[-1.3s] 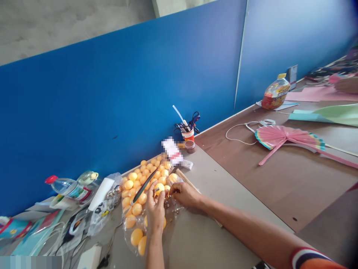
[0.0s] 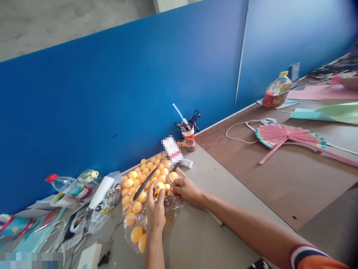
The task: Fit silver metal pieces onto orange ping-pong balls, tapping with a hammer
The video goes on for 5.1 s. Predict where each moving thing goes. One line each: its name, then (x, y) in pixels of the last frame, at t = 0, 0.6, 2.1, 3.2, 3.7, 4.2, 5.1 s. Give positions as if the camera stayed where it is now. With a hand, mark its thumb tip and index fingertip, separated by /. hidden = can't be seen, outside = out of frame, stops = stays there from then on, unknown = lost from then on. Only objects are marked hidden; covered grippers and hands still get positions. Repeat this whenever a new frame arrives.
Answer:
orange ping-pong ball with silver metal pieces: (159, 188) (160, 187) (166, 188) (168, 190) (157, 189) (161, 189) (162, 189)
left hand: (162, 187)/(157, 180) (163, 187)/(158, 180) (172, 191)/(167, 183) (171, 192)/(169, 184) (158, 187)/(155, 180) (161, 187)/(158, 181) (163, 187)/(160, 182)
right hand: (170, 191)/(173, 193) (167, 191)/(171, 189) (171, 192)/(172, 192) (172, 191)/(174, 189) (176, 198)/(173, 199) (178, 203)/(175, 202) (178, 200)/(175, 199)

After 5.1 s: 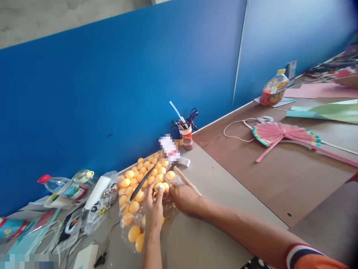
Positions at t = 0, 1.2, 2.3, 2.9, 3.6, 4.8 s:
left hand: (160, 186)/(157, 181) (164, 187)/(159, 180) (167, 188)/(162, 180) (166, 188)/(163, 181) (165, 190)/(165, 182) unknown
right hand: (176, 199)/(173, 198) (168, 186)/(170, 184) (165, 188)/(169, 188) (164, 187)/(170, 189) (166, 187)/(169, 186) (173, 202)/(171, 205)

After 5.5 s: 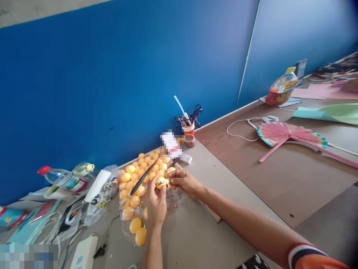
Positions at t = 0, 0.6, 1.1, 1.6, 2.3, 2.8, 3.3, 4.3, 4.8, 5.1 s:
right hand: (169, 183)/(169, 179) (167, 183)/(170, 181) (167, 183)/(170, 182) (167, 184)/(171, 183) (166, 184)/(171, 183) (169, 180)/(173, 181) (174, 204)/(170, 204) (175, 190)/(174, 191) (172, 188)/(173, 187) (169, 185)/(172, 186)

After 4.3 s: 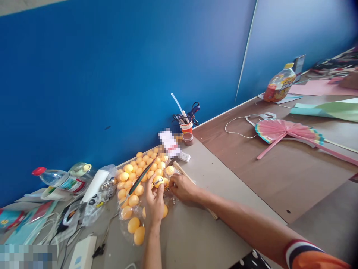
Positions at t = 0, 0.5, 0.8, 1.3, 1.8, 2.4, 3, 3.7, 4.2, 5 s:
right hand: (174, 189)/(172, 190) (170, 186)/(171, 186) (167, 184)/(170, 185) (165, 185)/(170, 186) (168, 187)/(166, 185) (165, 182)/(167, 183) (168, 178)/(169, 177) (165, 182)/(167, 182) stops

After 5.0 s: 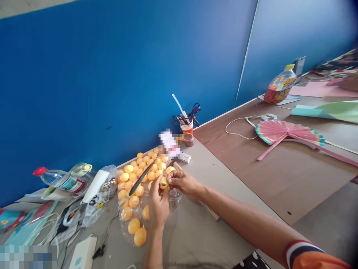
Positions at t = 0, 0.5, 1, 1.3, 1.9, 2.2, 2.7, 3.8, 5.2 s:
right hand: (166, 182)/(169, 182) (165, 184)/(169, 184) (165, 184)/(169, 183) (165, 184)/(168, 184) (167, 187)/(170, 185) (168, 187)/(170, 184) (167, 187)/(172, 183) (164, 186)/(166, 180) (175, 193)/(174, 194)

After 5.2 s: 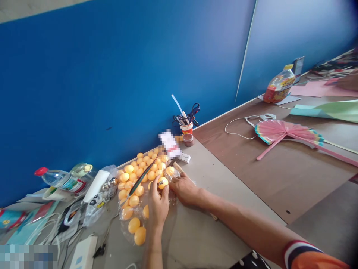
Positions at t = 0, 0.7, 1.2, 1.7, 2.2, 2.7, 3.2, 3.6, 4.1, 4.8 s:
right hand: (175, 192)/(174, 193) (174, 188)/(172, 189) (169, 178)/(171, 175) (169, 172)/(174, 173) (167, 179)/(170, 179) (165, 181)/(168, 181) stops

